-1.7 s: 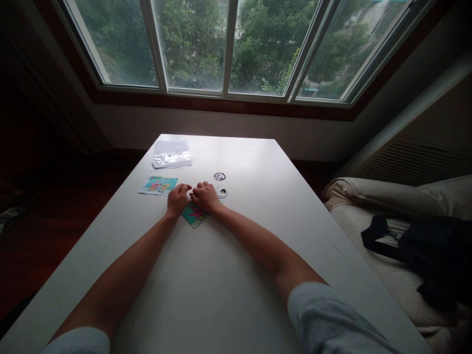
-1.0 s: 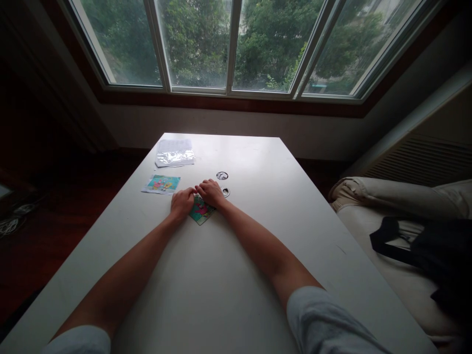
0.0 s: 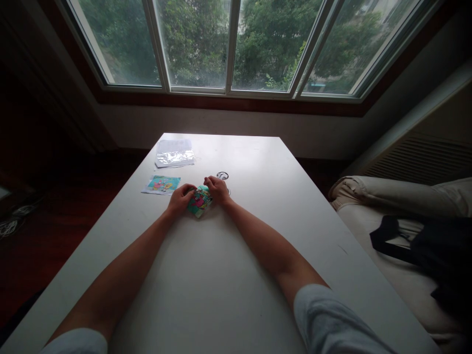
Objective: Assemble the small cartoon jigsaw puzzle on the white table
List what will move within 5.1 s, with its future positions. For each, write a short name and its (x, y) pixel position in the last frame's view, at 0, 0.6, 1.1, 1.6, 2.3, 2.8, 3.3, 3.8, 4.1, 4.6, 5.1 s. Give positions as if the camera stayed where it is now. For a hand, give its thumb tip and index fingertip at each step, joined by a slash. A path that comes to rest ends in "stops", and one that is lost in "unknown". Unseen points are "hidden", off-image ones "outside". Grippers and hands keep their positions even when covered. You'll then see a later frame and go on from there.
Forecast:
small cartoon jigsaw puzzle pieces: (200, 202) (195, 197) (202, 204) (209, 203) (211, 203) (208, 202) (204, 195) (201, 194) (199, 191) (195, 193) (194, 194)
left hand: (194, 192)/(197, 189) (189, 187)/(190, 184) (196, 193)/(198, 187) (213, 207)/(212, 193) (213, 206)/(212, 199) (206, 198)/(207, 196) (202, 188)/(203, 186) (199, 186)/(202, 181) (197, 184)/(199, 180) (193, 181)/(193, 179) (192, 181)/(193, 180)
right hand: (206, 178)/(204, 185) (197, 196)/(197, 186) (206, 179)/(202, 181) (221, 171)/(214, 176) (223, 170)/(214, 177) (221, 170)/(213, 177) (213, 177)/(215, 183) (210, 205)/(210, 198) (204, 193)/(203, 191) (198, 196)/(200, 191) (197, 196)/(198, 192)

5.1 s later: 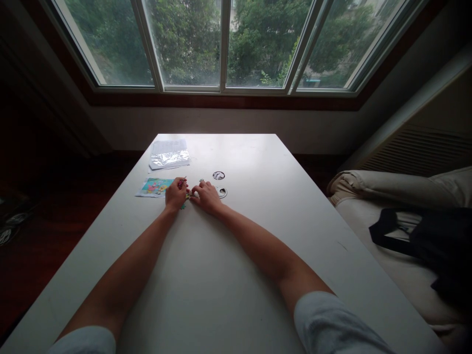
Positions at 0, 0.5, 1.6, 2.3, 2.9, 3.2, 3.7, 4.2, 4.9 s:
left hand: (186, 183)/(187, 181) (188, 184)/(189, 183) (189, 186)/(191, 185) (192, 189)/(192, 186) (192, 192)/(193, 189) (192, 193)/(192, 188) (191, 191)/(192, 190) (194, 192)/(196, 188) (192, 190)/(195, 186)
right hand: (191, 198)/(193, 193) (196, 196)/(194, 194) (193, 197)/(196, 193) (203, 189)/(199, 188) (192, 192)/(193, 187) (191, 194)/(192, 188) (196, 191)/(196, 190) (199, 189)/(198, 186) (201, 188)/(199, 185)

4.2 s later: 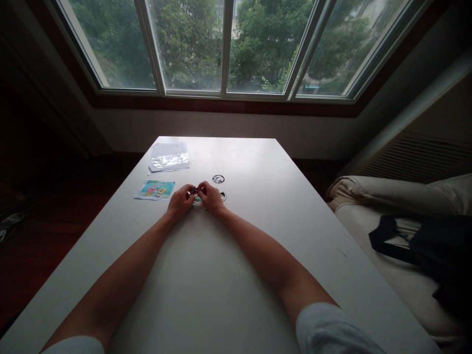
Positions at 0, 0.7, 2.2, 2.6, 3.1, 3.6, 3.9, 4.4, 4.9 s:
small cartoon jigsaw puzzle pieces: (196, 198) (196, 198) (192, 200) (192, 201) (188, 202) (192, 201) (189, 204) stops
left hand: (193, 195)/(196, 191) (191, 193)/(194, 189) (192, 191)/(192, 190) (190, 189)/(191, 190) (184, 189)/(189, 190) (190, 191)/(193, 192) (188, 187)/(190, 191) (186, 186)/(189, 191) (184, 187)/(188, 186)
right hand: (199, 192)/(198, 189) (201, 191)/(199, 188) (197, 192)/(197, 194) (199, 192)/(197, 192) (192, 200)/(194, 195) (198, 196)/(194, 194) (194, 200)/(195, 196) (198, 196)/(194, 194) (197, 191)/(196, 192)

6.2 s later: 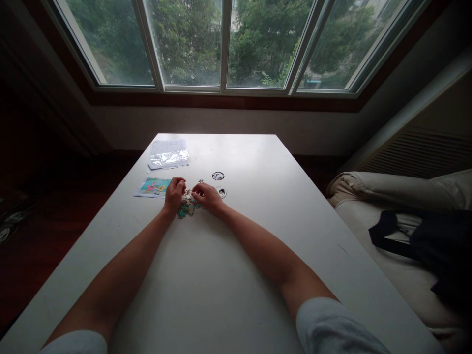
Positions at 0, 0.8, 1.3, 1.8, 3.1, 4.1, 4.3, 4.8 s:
left hand: (184, 182)/(185, 182) (173, 181)/(179, 182) (177, 183)/(182, 184) (191, 191)/(193, 191) (192, 191)/(194, 190) (189, 192)/(191, 190) (189, 191)/(190, 189) (193, 191)/(192, 191)
right hand: (193, 195)/(193, 194) (187, 208)/(187, 199) (191, 198)/(190, 196) (196, 190)/(194, 189) stops

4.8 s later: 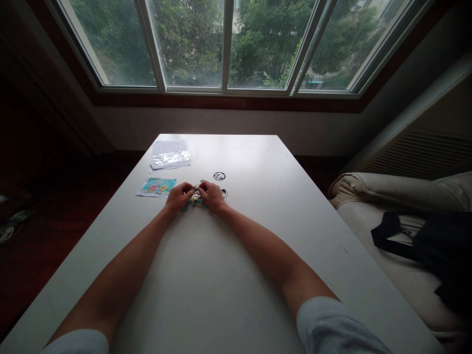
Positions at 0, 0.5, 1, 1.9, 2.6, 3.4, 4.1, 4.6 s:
small cartoon jigsaw puzzle pieces: (195, 199) (196, 198) (194, 199) (191, 200) (186, 201) (191, 200) (188, 200) (185, 198)
left hand: (194, 191)/(193, 191) (194, 191)/(193, 191) (193, 191)/(193, 190) (184, 199)/(185, 197) (184, 191)/(186, 191) (194, 192)/(192, 193) (186, 187)/(188, 190) (181, 185)/(183, 188)
right hand: (199, 189)/(199, 189) (199, 189)/(199, 190) (198, 190)/(197, 191) (199, 192)/(196, 193) (184, 213)/(186, 205) (196, 193)/(198, 196) (193, 194)/(194, 194) (185, 209)/(184, 205)

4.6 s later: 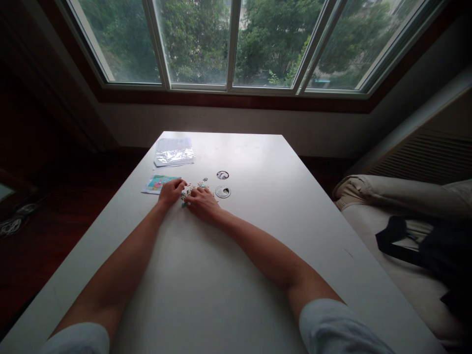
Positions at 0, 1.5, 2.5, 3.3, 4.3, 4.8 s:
small cartoon jigsaw puzzle pieces: (188, 196) (189, 195) (193, 197) (189, 193) (190, 193) (205, 197)
left hand: (184, 183)/(186, 185) (184, 183)/(186, 185) (188, 186)/(191, 187) (185, 184)/(188, 186) (185, 184)/(188, 186) (202, 196)/(202, 186)
right hand: (188, 207)/(187, 203) (193, 203)/(191, 200) (199, 194)/(196, 192) (188, 209)/(189, 208) (187, 209)/(187, 207) (209, 177)/(205, 176)

